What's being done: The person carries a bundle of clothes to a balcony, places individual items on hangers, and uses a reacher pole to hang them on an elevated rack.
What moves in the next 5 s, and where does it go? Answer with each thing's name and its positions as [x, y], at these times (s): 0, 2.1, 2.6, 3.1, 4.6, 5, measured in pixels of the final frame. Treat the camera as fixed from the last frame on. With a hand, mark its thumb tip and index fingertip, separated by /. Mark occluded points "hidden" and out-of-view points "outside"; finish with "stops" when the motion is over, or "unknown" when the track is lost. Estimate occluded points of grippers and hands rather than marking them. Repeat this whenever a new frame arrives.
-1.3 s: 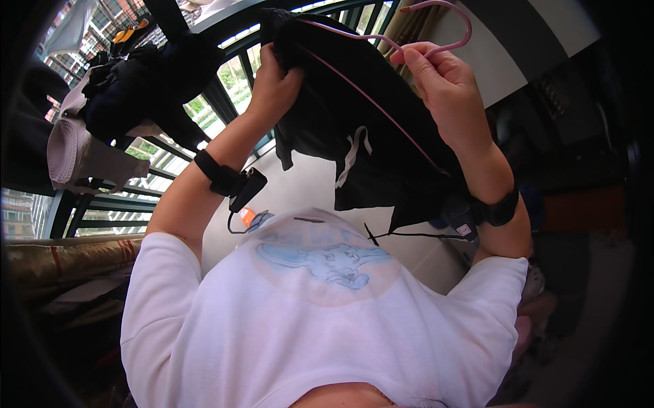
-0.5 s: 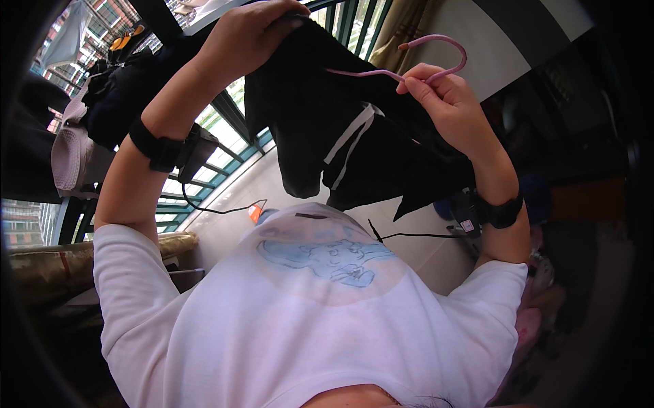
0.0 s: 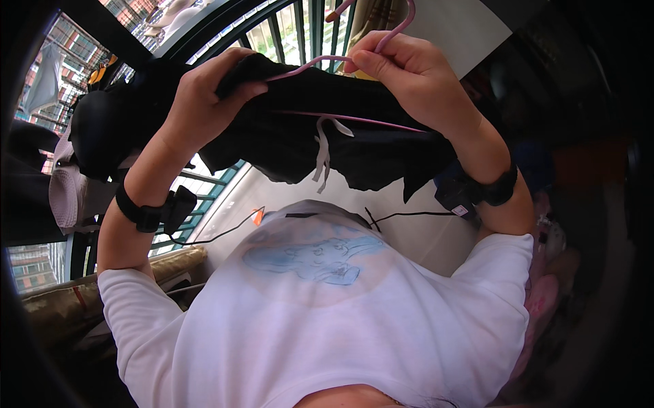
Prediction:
black drawstring pants: [327, 128] [106, 332] [98, 341] [102, 342] [418, 40] hidden
pink hanger: [342, 61] [69, 314] [69, 325] [70, 313] outside hidden
metal reacher pole: hidden [135, 331] [128, 324] [109, 292] [328, 96] outside
left hand: [259, 89]/[263, 56] [90, 326]/[91, 323] [87, 313]/[90, 316] [96, 325]/[92, 320] outside/[383, 24] unknown
right hand: [364, 54]/[357, 61] [68, 326]/[74, 325] [70, 337]/[74, 336] [75, 324]/[80, 321] unknown

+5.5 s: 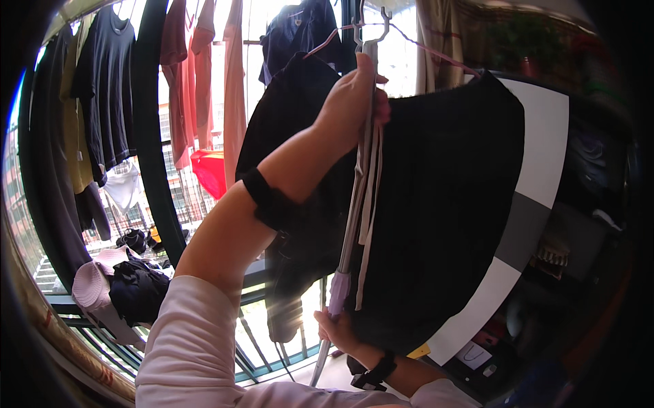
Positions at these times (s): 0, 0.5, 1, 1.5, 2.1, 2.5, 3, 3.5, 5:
black drawstring pants: [409, 204] [430, 139] [405, 105] [343, 93] [304, 96] [303, 98] [315, 103] [319, 98] [319, 98]
metal reacher pole: [353, 219] [392, 158] [366, 134] [320, 129] [304, 120] [303, 125] [329, 117] [324, 132] [327, 125]
navy blue garment: [296, 36] [296, 36] [296, 36] [296, 36] [296, 36] [296, 36] [296, 36] [296, 36] [350, 48]
left hand: [363, 55]/[382, 85] [367, 267]/[366, 259] [367, 275]/[364, 281] [323, 199]/[323, 211] [310, 155]/[312, 170] [314, 176]/[313, 190] [335, 173]/[334, 187] [329, 176]/[337, 189] [325, 154]/[341, 164]
right hand: [314, 315]/[320, 321] [383, 185]/[393, 198] [363, 91]/[360, 105] [309, 111]/[313, 118] [290, 87]/[297, 93] [291, 108]/[297, 115] [320, 100]/[324, 110] [318, 108]/[317, 118] [317, 107]/[326, 98]

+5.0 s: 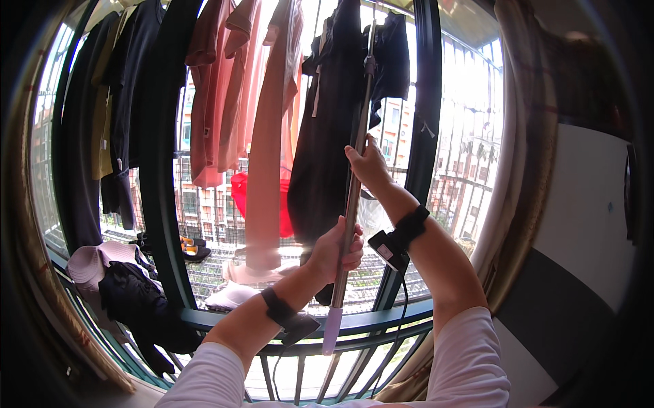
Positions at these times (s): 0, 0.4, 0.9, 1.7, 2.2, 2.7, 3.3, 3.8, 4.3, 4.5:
black drawstring pants: [322, 143] [322, 143] [322, 143] [322, 143] [322, 143] [336, 114] [337, 119] [340, 126] [389, 129] [391, 180]
metal reacher pole: [356, 173] [365, 167] [378, 169] [351, 175] [325, 169] [333, 171] [352, 168] [361, 172] [382, 173] [378, 179]
navy blue garment: [390, 61] [392, 85] [452, 100] [450, 106] stops
left hand: [339, 215]/[359, 232] [350, 188]/[366, 204] [370, 176]/[384, 189] [327, 232]/[343, 252] [307, 245]/[319, 263] [316, 238]/[338, 256] [345, 225]/[364, 245] [352, 220]/[368, 244] [367, 212]/[380, 235] [360, 225]/[371, 249]
right hand: [348, 146]/[364, 135] [358, 147]/[370, 142] [378, 140]/[393, 135] [342, 172]/[348, 173] [316, 167]/[317, 172] [322, 166]/[330, 168] [340, 159]/[353, 154] [348, 159]/[360, 157] [373, 157]/[385, 158] [369, 165]/[381, 169]

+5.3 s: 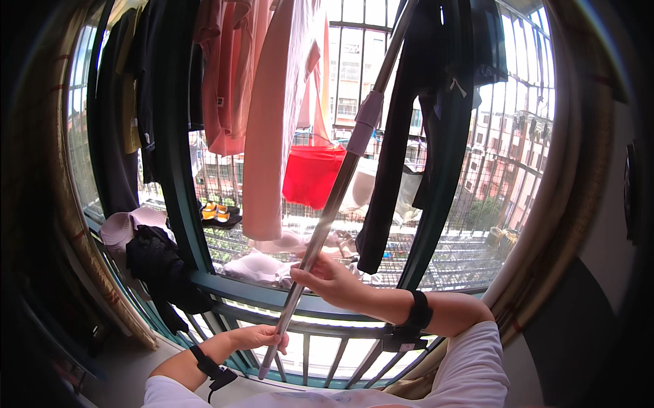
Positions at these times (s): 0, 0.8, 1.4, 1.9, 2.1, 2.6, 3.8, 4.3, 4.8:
metal reacher pole: [342, 184] [139, 248] [52, 246] [41, 244] [47, 228] [60, 205] [87, 201] [103, 184] [164, 171]
light pink T-shirt: [237, 66] [237, 66] [237, 66] [237, 66] [237, 66] [213, 84] [227, 69] [195, 58] [242, 42]
left hand: [280, 338]/[285, 347] [129, 217]/[153, 221] [58, 257]/[69, 269] [55, 255]/[63, 269] [62, 244]/[69, 259] [75, 229]/[82, 243] [102, 228]/[109, 243] [117, 210]/[123, 223] [143, 113]/[177, 120]
right hand: [295, 268]/[296, 253] [216, 343]/[215, 324] [252, 133]/[256, 143] [227, 92]/[219, 95] [222, 88]/[217, 92] [273, 91]/[251, 94] [252, 58]/[256, 65] [212, 85]/[243, 66] [164, 274]/[169, 282]

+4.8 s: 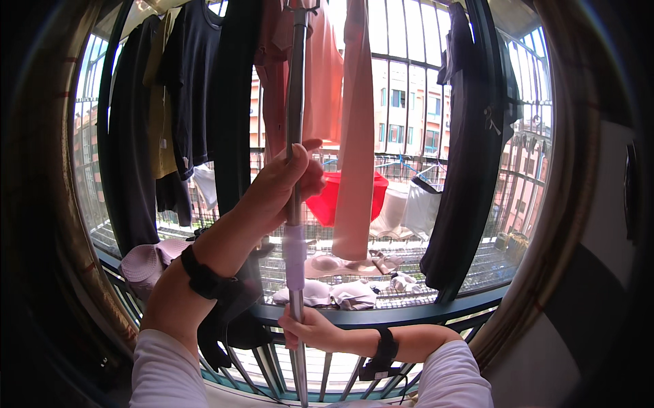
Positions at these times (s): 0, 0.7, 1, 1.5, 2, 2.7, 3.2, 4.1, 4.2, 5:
metal reacher pole: [294, 209] [425, 184] [404, 185] [410, 180] [411, 172] [417, 171] [413, 168] [248, 284] [232, 293] [218, 296]
light pink pants: [356, 138] [356, 138] [356, 138] [369, 106] [367, 103] [372, 106] [362, 96] [218, 151] [206, 153] [146, 237]
left hand: [293, 145]/[313, 155] [395, 307]/[402, 309] [403, 269]/[401, 279] [411, 281]/[408, 282] [412, 266]/[411, 272] [422, 254]/[417, 265] [405, 276]/[402, 280] [282, 407]/[284, 395] outside/[277, 401] unknown
right hand: [278, 317]/[278, 324] [443, 102]/[416, 124] [400, 167]/[391, 172] [401, 172]/[393, 174] [400, 156]/[392, 157] [407, 145]/[401, 150] [411, 152]/[402, 155] [227, 241]/[257, 237] [205, 240]/[240, 239] [202, 320]/[214, 339]

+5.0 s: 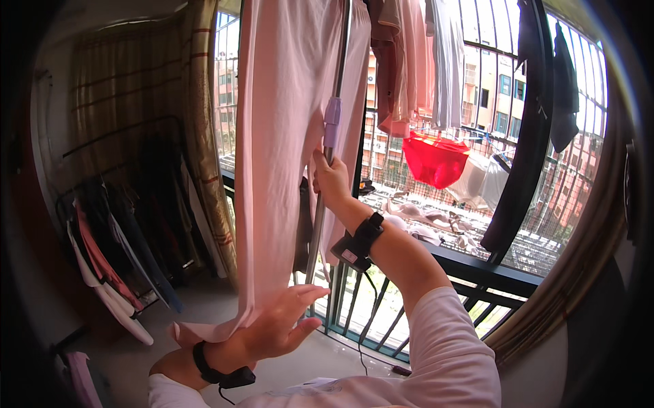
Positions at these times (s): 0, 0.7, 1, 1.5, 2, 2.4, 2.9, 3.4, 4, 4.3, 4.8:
metal reacher pole: [329, 143] [351, 198] [363, 214] [342, 184] [311, 159] [414, 140] [423, 139] [428, 132] [421, 118] [421, 114] [423, 131]
light pink pants: [286, 133] [298, 165] [309, 173] [355, 203] [364, 179] [349, 202] [330, 238] [332, 246] [339, 248] [336, 255] [309, 188]
pale pink hanger: hidden [317, 36] [332, 55] [385, 120] [374, 81] [364, 104] [330, 153] [331, 178] [331, 179] [327, 184] [315, 85]
light pink T-shirt: [409, 61] [409, 61] [409, 61] [409, 61] [409, 61] [409, 61] [409, 61] [409, 61] [407, 48] [404, 45] [408, 54]
left hand: [321, 326]/[323, 295] [260, 69]/[256, 71] [268, 71]/[274, 72] [356, 117]/[344, 129] [336, 75]/[323, 91] [317, 126]/[313, 116] [294, 210]/[291, 193] [300, 245]/[295, 228] [303, 246]/[296, 229] [299, 251]/[293, 233] [278, 111]/[282, 103]
right hand: [318, 151]/[318, 168] [350, 251]/[353, 259] [371, 279]/[375, 286] [355, 234]/[364, 229] [371, 276]/[371, 289] [418, 150]/[406, 167] [426, 119]/[421, 135] [429, 115]/[424, 128] [422, 97]/[416, 111] [422, 90]/[419, 104] [426, 128]/[418, 142]

